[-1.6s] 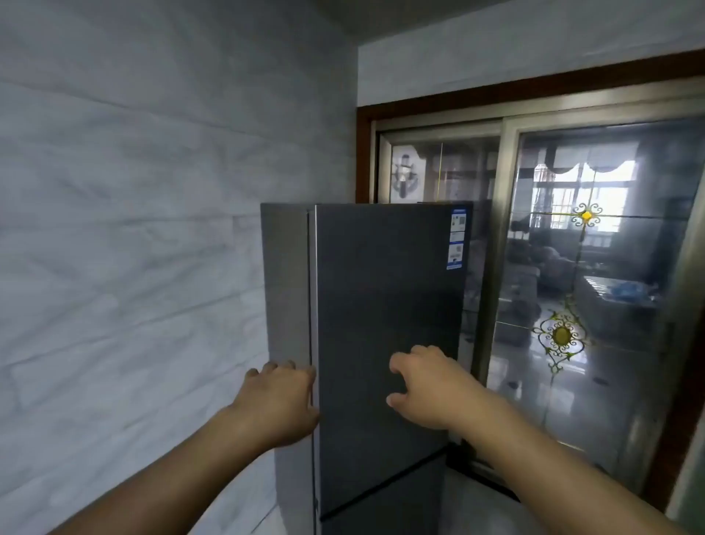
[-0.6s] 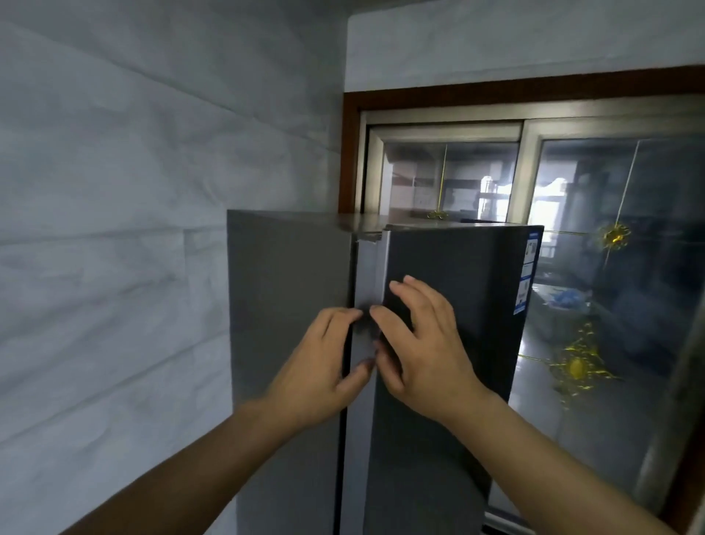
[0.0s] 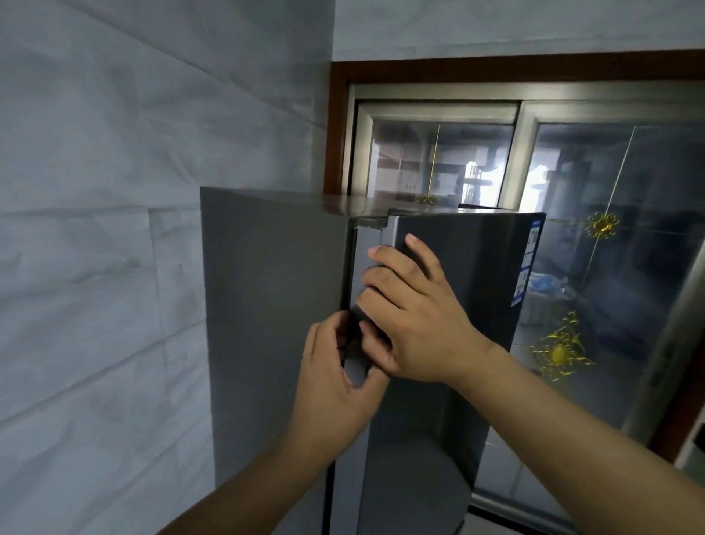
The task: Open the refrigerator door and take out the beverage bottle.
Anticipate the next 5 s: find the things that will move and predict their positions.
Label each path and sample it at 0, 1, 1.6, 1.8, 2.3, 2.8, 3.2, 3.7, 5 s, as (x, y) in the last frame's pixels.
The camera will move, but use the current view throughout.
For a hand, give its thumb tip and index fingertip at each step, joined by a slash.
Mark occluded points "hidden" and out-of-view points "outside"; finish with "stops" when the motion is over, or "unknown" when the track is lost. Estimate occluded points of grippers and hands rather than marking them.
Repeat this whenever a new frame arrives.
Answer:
dark gray refrigerator door: (441, 386) (603, 460) (668, 443) (669, 428) (623, 390) (628, 379) (626, 370) (643, 379) (676, 484)
blue plastic beverage bottle: hidden (396, 316) (396, 316) (396, 316) (396, 316) (396, 313) (403, 314) (460, 321) (461, 488)
light blue bottle cap: hidden (405, 281) (405, 281) (405, 281) (405, 281) (399, 280) (405, 282) (464, 267) (480, 368)
left hand: (384, 360)/(357, 311) (671, 472)/(649, 417) outside (617, 413)/(601, 387) (412, 324)/(399, 314) (410, 328)/(388, 316) (417, 328)/(396, 317) (470, 331)/(455, 316) outside/(440, 450)
right hand: (365, 320)/(368, 301) outside outside (658, 369)/(668, 362) (541, 314)/(560, 321) (552, 315)/(568, 321) (558, 314)/(570, 319) (565, 314)/(569, 316) (494, 485)/(439, 476)

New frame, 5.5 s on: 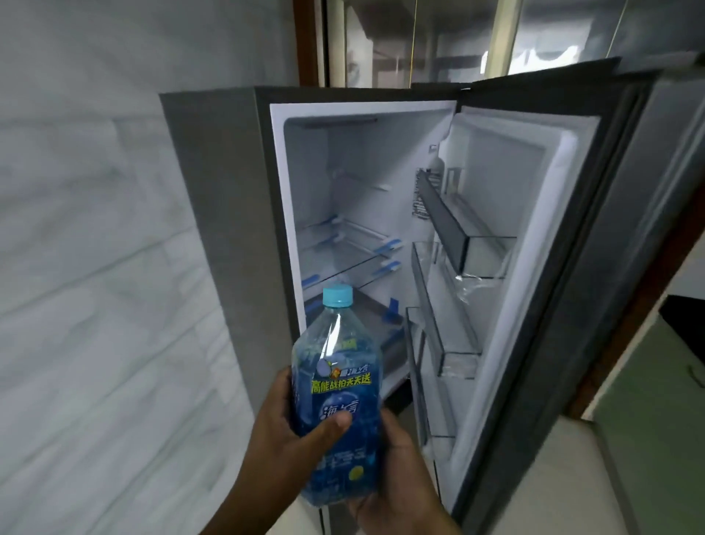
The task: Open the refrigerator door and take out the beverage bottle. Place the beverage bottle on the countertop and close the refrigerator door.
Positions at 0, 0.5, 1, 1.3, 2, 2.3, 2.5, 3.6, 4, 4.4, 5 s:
blue plastic beverage bottle: (337, 403) (425, 498) (487, 487) outside hidden hidden hidden hidden hidden hidden hidden
light blue bottle cap: (337, 296) (432, 363) (526, 365) outside hidden hidden hidden hidden hidden hidden hidden
left hand: (362, 420)/(330, 374) outside/(404, 448) outside/(473, 437) outside unknown
right hand: (367, 395)/(320, 407) (458, 476)/(401, 483) (515, 490)/(458, 473) outside unknown

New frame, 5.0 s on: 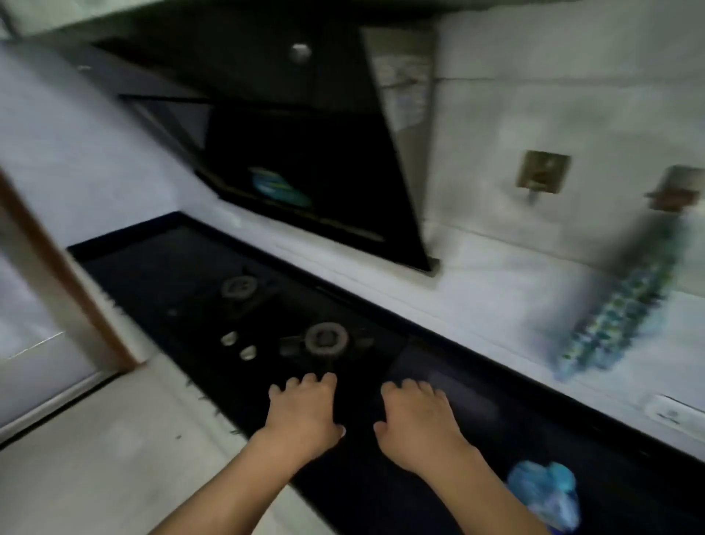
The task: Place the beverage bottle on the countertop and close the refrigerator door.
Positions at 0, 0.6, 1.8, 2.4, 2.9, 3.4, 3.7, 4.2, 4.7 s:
left hand: (345, 426)/(332, 382) outside unknown
right hand: (375, 419)/(384, 395) outside unknown

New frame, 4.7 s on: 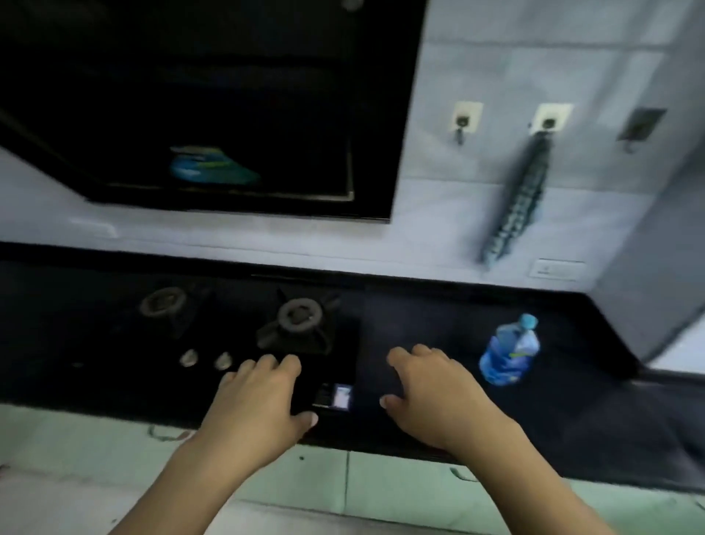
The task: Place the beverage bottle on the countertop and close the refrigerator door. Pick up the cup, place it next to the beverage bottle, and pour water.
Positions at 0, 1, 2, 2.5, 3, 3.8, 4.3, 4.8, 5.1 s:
small glass cup with white handle: hidden outside outside outside outside outside outside (539, 409) (513, 410)
left hand: (326, 406)/(306, 367) outside outside outside outside outside outside (555, 414)/(534, 392) (529, 413)/(510, 397)
right hand: (380, 390)/(389, 361) outside outside outside outside outside outside (554, 394)/(545, 412) (524, 392)/(524, 410)

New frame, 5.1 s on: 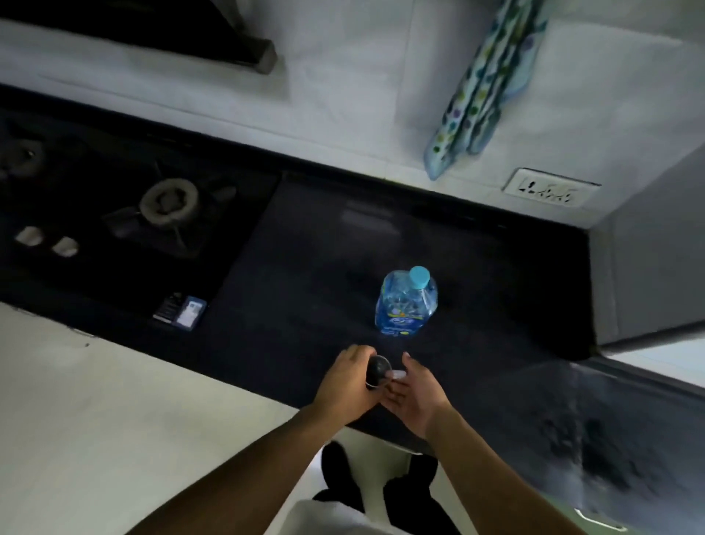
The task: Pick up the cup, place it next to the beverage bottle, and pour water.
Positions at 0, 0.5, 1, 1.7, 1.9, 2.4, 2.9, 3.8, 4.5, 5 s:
blue plastic beverage bottle: (405, 302) (405, 302) (405, 302) (403, 302) (399, 300) (405, 296) (404, 311) (393, 325) (397, 322) (381, 329)
light blue bottle cap: (419, 277) (419, 277) (419, 277) (419, 275) (417, 275) (441, 262) (487, 246) (510, 313) (520, 286) (489, 303)
left hand: (387, 384)/(376, 357) (390, 384)/(382, 350) (394, 386)/(384, 339) (402, 329)/(401, 285) (407, 334)/(403, 285) (421, 326)/(413, 276) (408, 355)/(409, 271) (398, 399)/(404, 305) (409, 383)/(408, 298) (388, 387)/(388, 304)
right hand: (400, 355)/(386, 378) (403, 347)/(393, 363) (412, 373)/(418, 379) (423, 305)/(436, 279) (410, 289)/(431, 276) (423, 243)/(451, 252) (437, 243)/(469, 263) (454, 304)/(474, 315) (465, 263)/(523, 282) (468, 290)/(471, 307)

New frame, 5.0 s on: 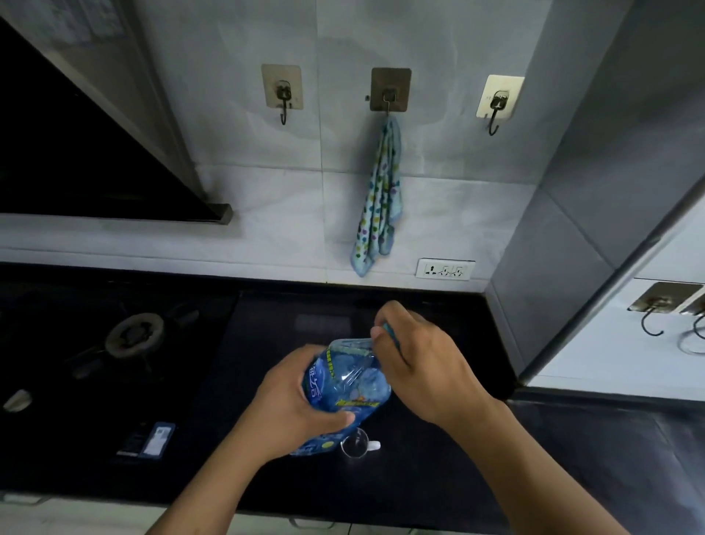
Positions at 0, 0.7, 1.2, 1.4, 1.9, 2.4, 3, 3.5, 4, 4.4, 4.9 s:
blue plastic beverage bottle: (342, 392) (302, 439) (296, 462) (300, 465) (307, 464) (305, 467) stops
light blue bottle cap: (389, 332) (414, 450) (427, 458) (433, 462) (446, 470) stops
left hand: (351, 420)/(339, 359) (309, 465)/(302, 417) (303, 483)/(295, 442) (307, 486)/(297, 443) (311, 486)/(303, 446) (311, 488)/(303, 446) (309, 490)/(300, 449) (309, 492)/(299, 447) (307, 492)/(299, 449) stops
right hand: (375, 327)/(382, 338) (414, 454)/(412, 436) (429, 483)/(434, 464) (431, 501)/(436, 472) (426, 476)/(437, 463) (425, 477)/(437, 462) (424, 485)/(437, 466) (422, 482)/(434, 460) (419, 486)/(433, 456) (419, 486)/(436, 467) (418, 488)/(434, 459)

